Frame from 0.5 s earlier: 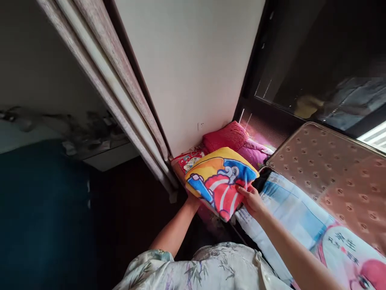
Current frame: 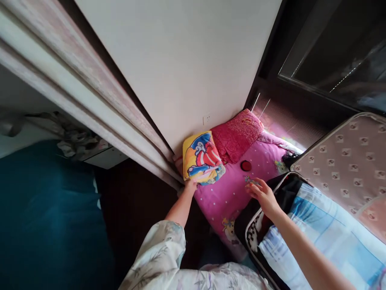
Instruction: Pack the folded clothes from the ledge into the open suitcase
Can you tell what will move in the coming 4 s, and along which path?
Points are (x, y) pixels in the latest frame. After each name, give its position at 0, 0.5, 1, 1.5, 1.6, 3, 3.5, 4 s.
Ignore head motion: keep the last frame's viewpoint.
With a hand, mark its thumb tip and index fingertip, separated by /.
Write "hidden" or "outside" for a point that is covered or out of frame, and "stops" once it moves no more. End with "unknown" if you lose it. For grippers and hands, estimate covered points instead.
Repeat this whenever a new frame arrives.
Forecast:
yellow cartoon blanket: (219, 178) (207, 169) (198, 161) stops
blue plaid pillow: (326, 242) (326, 242) (328, 261) (321, 274) (322, 276) (243, 172) stops
pink cartoon girl pillow: outside outside outside outside outside outside outside (256, 153)
right hand: (250, 184)/(252, 180) (344, 247)/(347, 241) outside outside outside outside outside outside

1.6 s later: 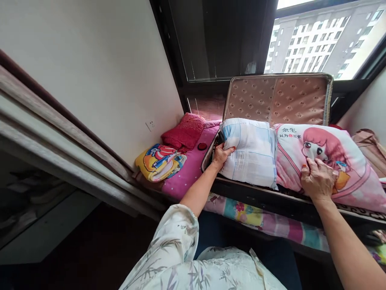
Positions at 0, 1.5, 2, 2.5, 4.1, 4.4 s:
blue plaid pillow: (247, 152) (177, 131) stops
pink cartoon girl pillow: (323, 160) (319, 156) (258, 151) (169, 108) (202, 129) (202, 129)
white and navy jacket with striped hem: hidden (254, 154) (254, 154) (254, 154) (262, 155) (263, 155)
left hand: (236, 147)/(233, 144) (248, 156)/(247, 157) (237, 167)/(236, 164) (168, 118)/(172, 120) (269, 149)/(261, 143) (267, 151)/(264, 146)
right hand: (302, 166)/(305, 158) (312, 167)/(317, 168) (254, 197)/(244, 199) (260, 190)/(253, 179) (290, 174)/(289, 170) (291, 175)/(291, 170)

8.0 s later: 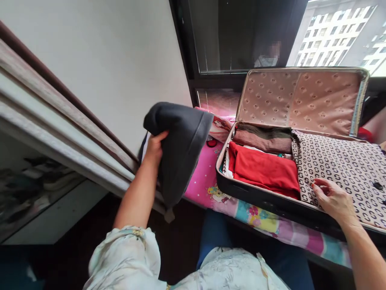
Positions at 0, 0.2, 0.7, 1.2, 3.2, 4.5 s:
dark grey folded garment: (180, 145) (186, 152) (201, 167) stops
ring-patterned buttoned garment: (341, 173) (341, 173) (341, 173) (351, 181) (158, 150) (159, 145)
bundle of red and white clothes: (264, 171) (264, 171) (264, 171) (264, 171) (264, 171) (266, 139)
right hand: (311, 183)/(312, 183) (310, 183)/(313, 184) (320, 182)/(317, 178) (330, 184)/(322, 177) (318, 186)/(319, 184) (283, 132)/(286, 121)

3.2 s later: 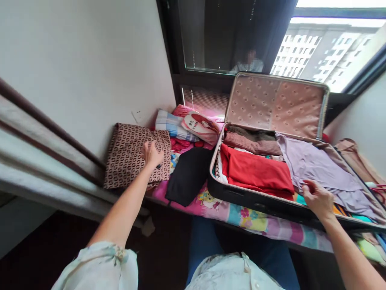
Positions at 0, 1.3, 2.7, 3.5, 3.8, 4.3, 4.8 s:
bundle of red and white clothes: (256, 172) (255, 142) (249, 117) (187, 167) stops
lilac garment: (323, 173) (323, 173) (323, 173) (323, 173) (323, 173) (323, 173) (328, 168)
left hand: (163, 151)/(160, 143) (234, 130)/(235, 121) unknown
right hand: (302, 185)/(301, 182) (270, 135)/(272, 125) (265, 122)/(262, 113) (208, 145)/(198, 141) (249, 152)/(244, 139) (329, 184)/(336, 173) (302, 162)/(316, 157)

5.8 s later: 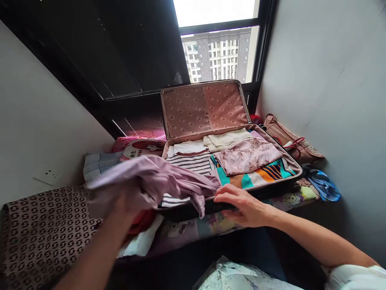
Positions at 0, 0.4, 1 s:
lilac garment: (164, 149) (119, 149) (125, 161)
right hand: (225, 212)/(215, 205) (260, 166)/(255, 160) (260, 167)/(252, 156)

